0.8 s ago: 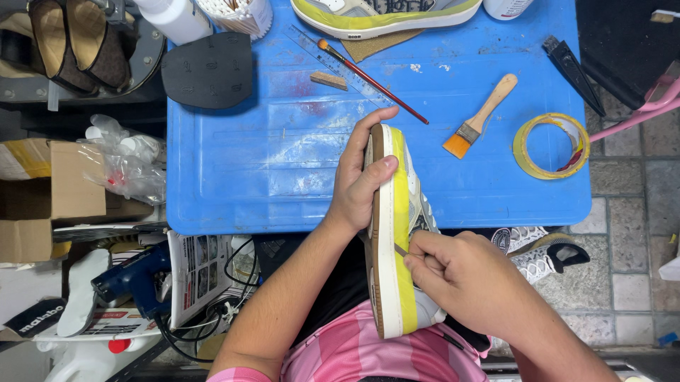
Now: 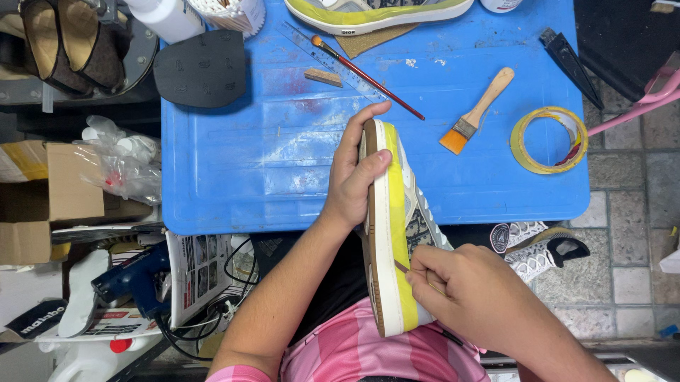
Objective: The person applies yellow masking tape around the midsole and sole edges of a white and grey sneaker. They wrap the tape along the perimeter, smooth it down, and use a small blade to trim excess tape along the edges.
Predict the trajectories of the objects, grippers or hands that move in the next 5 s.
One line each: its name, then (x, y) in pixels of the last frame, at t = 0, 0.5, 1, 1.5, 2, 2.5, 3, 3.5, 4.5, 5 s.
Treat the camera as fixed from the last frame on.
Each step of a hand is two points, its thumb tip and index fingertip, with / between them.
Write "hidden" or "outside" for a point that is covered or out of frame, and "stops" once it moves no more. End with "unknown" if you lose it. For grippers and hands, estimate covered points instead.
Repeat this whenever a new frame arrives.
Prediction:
white and grey sneaker with yellow tape: (398, 225) (369, 184) (368, 184) (379, 192) (382, 192) (379, 190) (376, 188) (371, 191) (374, 183) (373, 184)
small yellow craft knife: (410, 272) (461, 232) (457, 232) (446, 237) (448, 194) (439, 184) (428, 188) (429, 194) (423, 216) (416, 214)
left hand: (386, 160)/(385, 107) (298, 135)/(284, 95) (285, 149)/(279, 110) (321, 173)/(324, 151) (356, 199)/(330, 155) (375, 200)/(347, 166) (380, 207)/(361, 173) (384, 210)/(382, 168) (378, 234)/(393, 198) (380, 233)/(393, 196)
right hand: (409, 278)/(421, 283) (447, 234)/(450, 233) (448, 236)/(455, 233) (442, 243)/(452, 240) (435, 202)/(453, 195) (396, 214)/(436, 186) (395, 214)/(423, 183) (398, 217)/(423, 178) (443, 241)/(432, 213) (443, 247)/(418, 215)

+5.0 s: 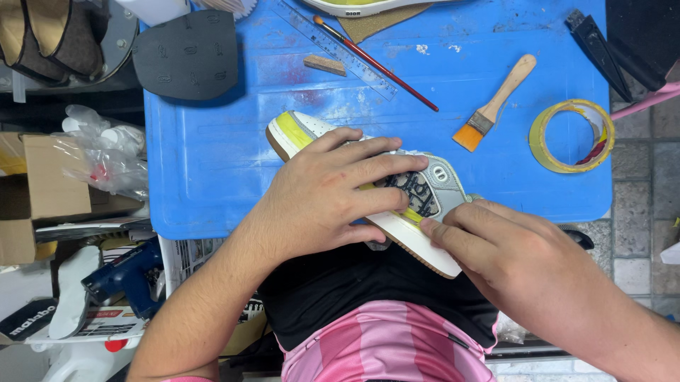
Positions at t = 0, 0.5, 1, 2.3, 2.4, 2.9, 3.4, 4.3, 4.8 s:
white and grey sneaker with yellow tape: (374, 189) (375, 189) (376, 188) (360, 185) (360, 185) (365, 184) (368, 181) (367, 180) (364, 170)
small yellow craft knife: (421, 224) (422, 225) (437, 236) (451, 219) (448, 218) (446, 219) (438, 214) (446, 209) (453, 206)
left hand: (380, 243)/(397, 204) (380, 243)/(398, 203) (380, 244)/(397, 206) (389, 232)/(403, 201) (392, 234)/(409, 189) (403, 213)/(430, 170) (405, 209)/(428, 165) (409, 240)/(463, 160) (402, 226)/(456, 154)
right hand: (451, 261)/(423, 225) (455, 264)/(428, 226) (477, 283)/(447, 239) (463, 222)/(459, 207) (464, 225)/(458, 208) (461, 235)/(458, 214) (458, 237)/(446, 212) (468, 228)/(454, 206) (474, 220)/(460, 202)

